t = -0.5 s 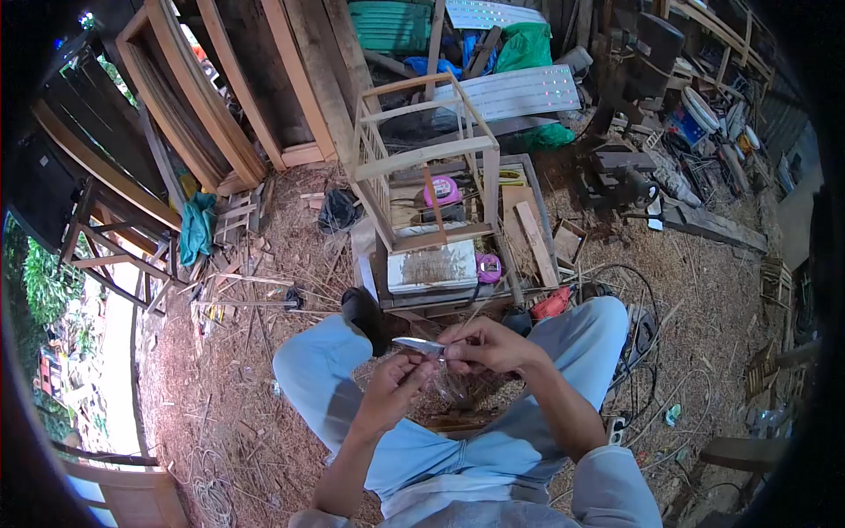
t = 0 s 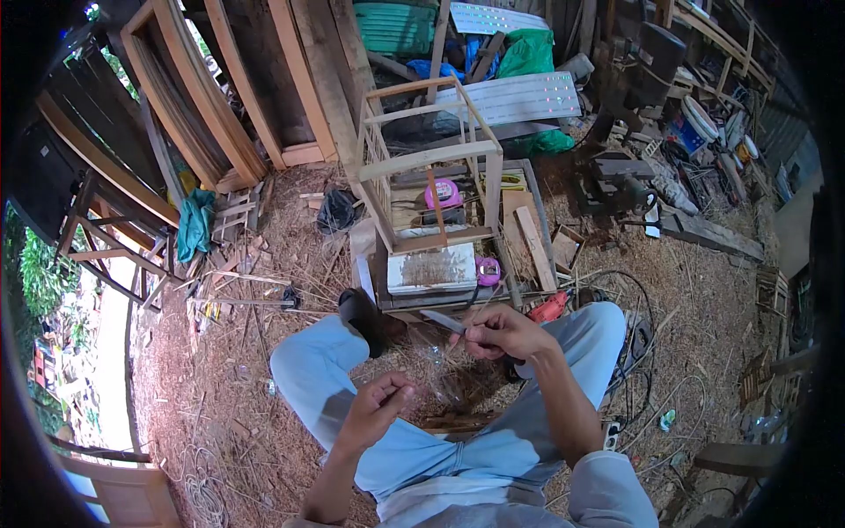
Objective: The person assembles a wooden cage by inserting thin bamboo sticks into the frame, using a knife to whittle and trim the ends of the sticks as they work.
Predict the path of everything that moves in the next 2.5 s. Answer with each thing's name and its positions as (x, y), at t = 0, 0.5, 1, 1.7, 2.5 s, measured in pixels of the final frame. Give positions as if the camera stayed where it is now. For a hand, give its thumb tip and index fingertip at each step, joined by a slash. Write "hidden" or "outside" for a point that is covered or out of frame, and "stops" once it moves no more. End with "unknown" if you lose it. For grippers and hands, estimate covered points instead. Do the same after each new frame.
small whittling knife: (457, 327) (524, 323) (427, 347) (424, 342) (446, 339)
thin bamboo stick: (433, 362) (383, 339) (447, 328) (429, 349) (434, 364)
left hand: (412, 387)/(415, 385) (367, 374)/(372, 376) (421, 362)/(424, 362) (416, 350)/(414, 347) (421, 376)/(426, 374)
right hand: (468, 328)/(455, 337) (526, 270)/(509, 272) (438, 344)/(429, 348) (433, 340)/(417, 332) (459, 345)/(446, 348)

